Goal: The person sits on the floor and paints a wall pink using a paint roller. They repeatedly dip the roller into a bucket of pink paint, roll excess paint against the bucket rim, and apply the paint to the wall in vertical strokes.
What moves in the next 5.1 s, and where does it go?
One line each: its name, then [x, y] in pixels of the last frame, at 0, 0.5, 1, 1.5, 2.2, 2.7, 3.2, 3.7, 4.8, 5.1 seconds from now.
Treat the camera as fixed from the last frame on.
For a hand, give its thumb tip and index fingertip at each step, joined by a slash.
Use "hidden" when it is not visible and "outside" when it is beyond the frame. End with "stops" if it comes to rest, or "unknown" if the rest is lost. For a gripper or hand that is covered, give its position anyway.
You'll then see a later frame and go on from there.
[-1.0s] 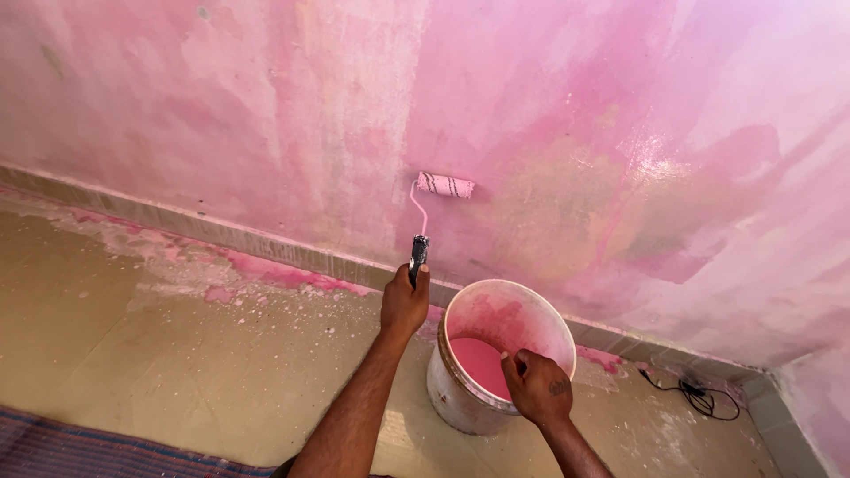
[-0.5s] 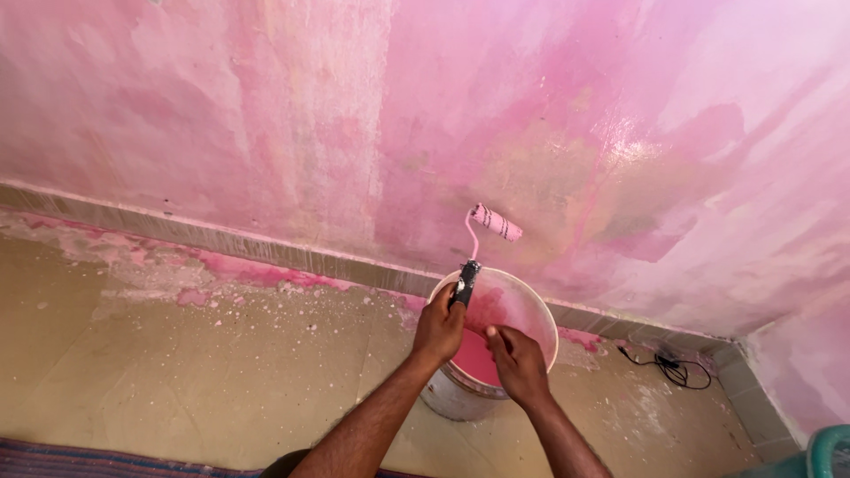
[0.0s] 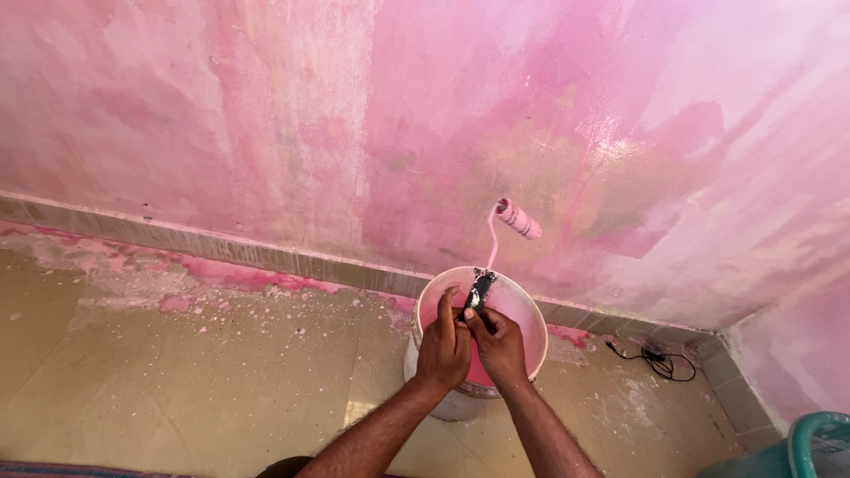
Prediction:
small paint roller with black handle: [490, 264] [510, 248] [538, 139] [559, 187] [571, 137] [563, 149] [606, 199] [698, 213] [513, 218] [596, 258]
left hand: [461, 323]/[455, 286] [473, 335]/[475, 313] [476, 337]/[474, 312] [476, 338]/[475, 312] [477, 338]/[475, 312] [477, 338]/[475, 310] [474, 337]/[473, 311] [470, 338]/[471, 311] stops
right hand: [469, 312]/[461, 313] [510, 295]/[522, 293] [539, 193]/[551, 192] [562, 236]/[582, 230] [609, 171]/[621, 151] [605, 187]/[614, 168] [649, 237]/[655, 226] [727, 260]/[743, 251] [542, 255]/[549, 243] [619, 295]/[630, 287]

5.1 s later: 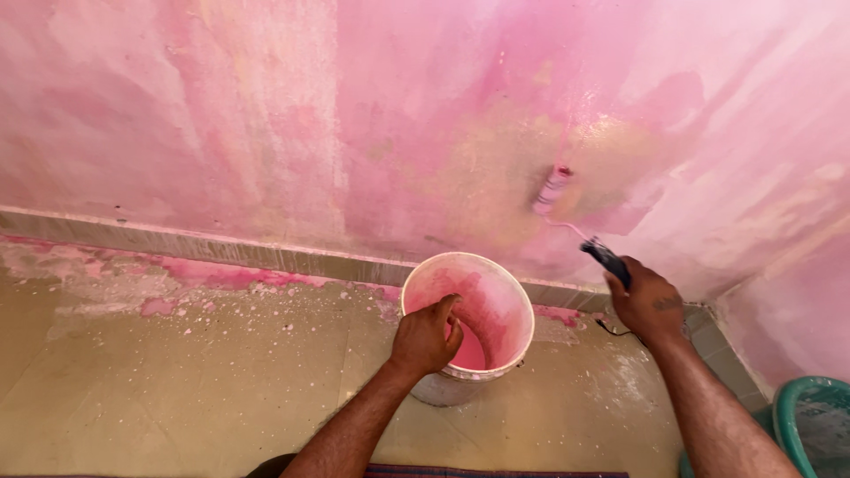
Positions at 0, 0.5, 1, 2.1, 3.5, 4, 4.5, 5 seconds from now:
small paint roller with black handle: [583, 238] [562, 243] [462, 232] [487, 248] [472, 244] [473, 249] [489, 242] [495, 245]
left hand: [456, 324]/[456, 297] [455, 325]/[455, 300] [461, 327]/[460, 300] [452, 327]/[451, 301] [446, 323]/[438, 310] [445, 324]/[441, 312] [433, 317]/[427, 299] [440, 328]/[431, 301]
right hand: [607, 274]/[618, 265] [585, 281]/[595, 275] [480, 267]/[491, 258] [490, 293]/[504, 280] [475, 292]/[487, 280] [476, 298]/[488, 286] [486, 288]/[496, 281] [494, 292]/[504, 286]

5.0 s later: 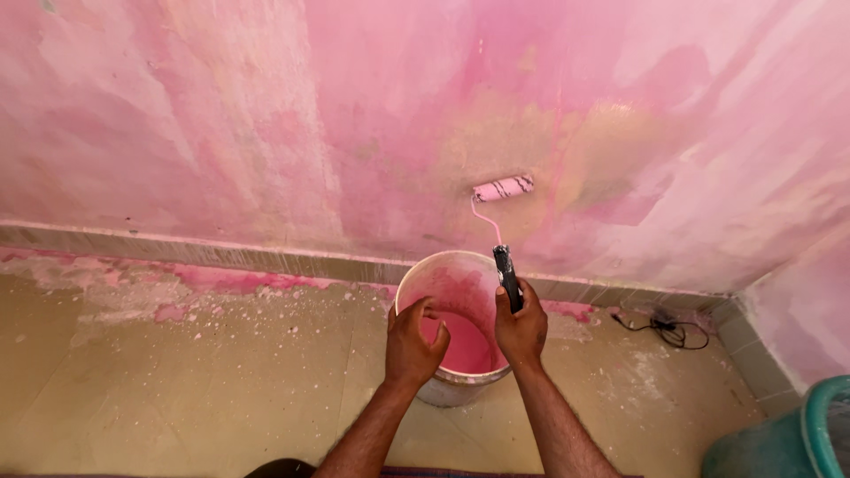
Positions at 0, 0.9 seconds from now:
small paint roller with black handle: [499, 240] [536, 37]
left hand: [444, 327]/[433, 300] [486, 377]/[459, 312]
right hand: [499, 289]/[511, 282] [538, 118]/[577, 87]

